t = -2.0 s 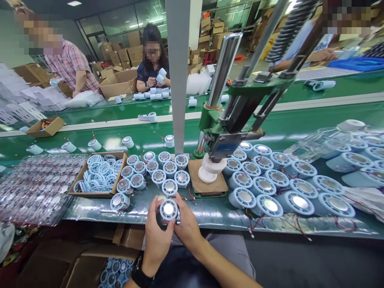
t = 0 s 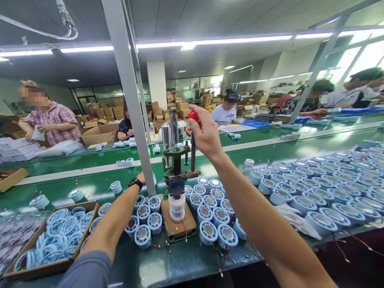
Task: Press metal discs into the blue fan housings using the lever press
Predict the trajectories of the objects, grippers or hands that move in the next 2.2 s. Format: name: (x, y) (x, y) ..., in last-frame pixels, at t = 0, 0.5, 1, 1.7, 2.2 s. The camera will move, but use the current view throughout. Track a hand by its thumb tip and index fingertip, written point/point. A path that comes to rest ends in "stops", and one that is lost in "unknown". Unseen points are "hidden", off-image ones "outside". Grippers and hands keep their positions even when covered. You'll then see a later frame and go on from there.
blue fan housing with wires: (177, 210) (180, 212) (133, 246) (141, 237) (141, 237)
blue fan housing with wires: (122, 225) (109, 269) (108, 274) (126, 281) (181, 261)
right hand: (192, 123)/(189, 113) (173, 213)/(189, 197) (126, 263)/(118, 255) outside (183, 271)/(178, 265)

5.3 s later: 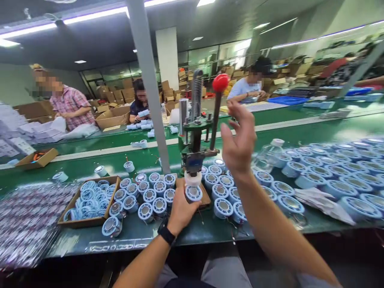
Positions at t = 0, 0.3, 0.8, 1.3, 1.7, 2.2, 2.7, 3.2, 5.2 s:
blue fan housing with wires: (160, 207) (160, 207) (159, 211) (156, 210) (161, 217) (183, 216) (201, 213) (197, 216) hidden
blue fan housing with wires: (193, 194) (183, 222) (172, 218) (154, 230) (161, 239) (179, 238) (196, 234) (192, 235) hidden
blue slotted ring cover: (193, 192) (183, 221) (172, 217) hidden hidden hidden hidden hidden hidden
left hand: (198, 204)/(189, 180) (180, 238)/(183, 214) (153, 220)/(158, 206) (148, 224)/(145, 209) (149, 202)/(153, 194) (168, 199)/(170, 187) (170, 200)/(168, 187) (163, 211)/(168, 199) unknown
right hand: (218, 128)/(224, 108) (188, 234)/(186, 218) (171, 225)/(162, 208) (155, 244)/(148, 215) (162, 257)/(155, 226) (179, 258)/(181, 229) (190, 251)/(197, 221) (185, 250)/(189, 219) unknown

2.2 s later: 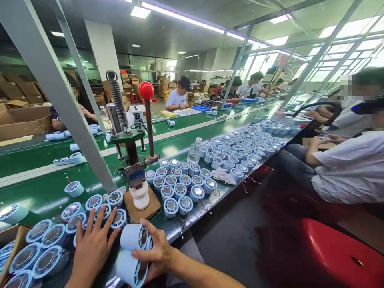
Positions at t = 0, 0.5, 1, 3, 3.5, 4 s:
blue fan housing with wires: (134, 238) (151, 226) (148, 231) outside outside hidden
blue fan housing with wires: (131, 268) (147, 254) (144, 258) hidden hidden hidden
left hand: (112, 227)/(114, 210) (115, 227)/(111, 211) (107, 247)/(113, 226) unknown
right hand: outside/(133, 254) (143, 280)/(147, 238) (137, 283)/(139, 240) outside outside outside/(151, 263)

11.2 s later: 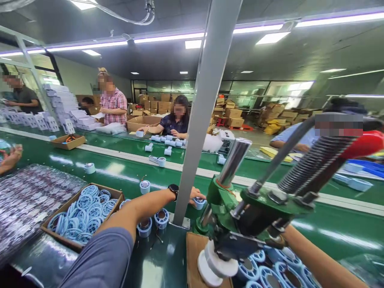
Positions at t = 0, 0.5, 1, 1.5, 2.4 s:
blue fan housing with wires: (145, 187) (157, 182) (150, 198) hidden hidden
blue fan housing with wires: hidden hidden outside (156, 241) outside
left hand: (193, 205)/(200, 201) (160, 186)/(159, 178) (152, 202)/(153, 188) (132, 261)/(137, 237) outside

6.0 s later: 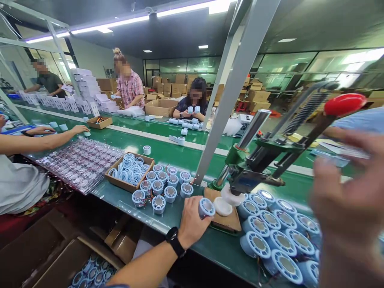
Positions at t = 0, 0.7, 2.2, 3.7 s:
press lever with red knob: (309, 138) (309, 138) (309, 138) (311, 229)
blue fan housing with wires: (206, 208) (200, 186) stops
blue slotted ring cover: (207, 206) (201, 183) stops
blue fan housing with wires: (158, 205) (158, 205) (193, 226) (227, 199)
right hand: (302, 152)/(315, 133) (184, 208)/(180, 198) (195, 235)/(200, 210) outside/(312, 279)

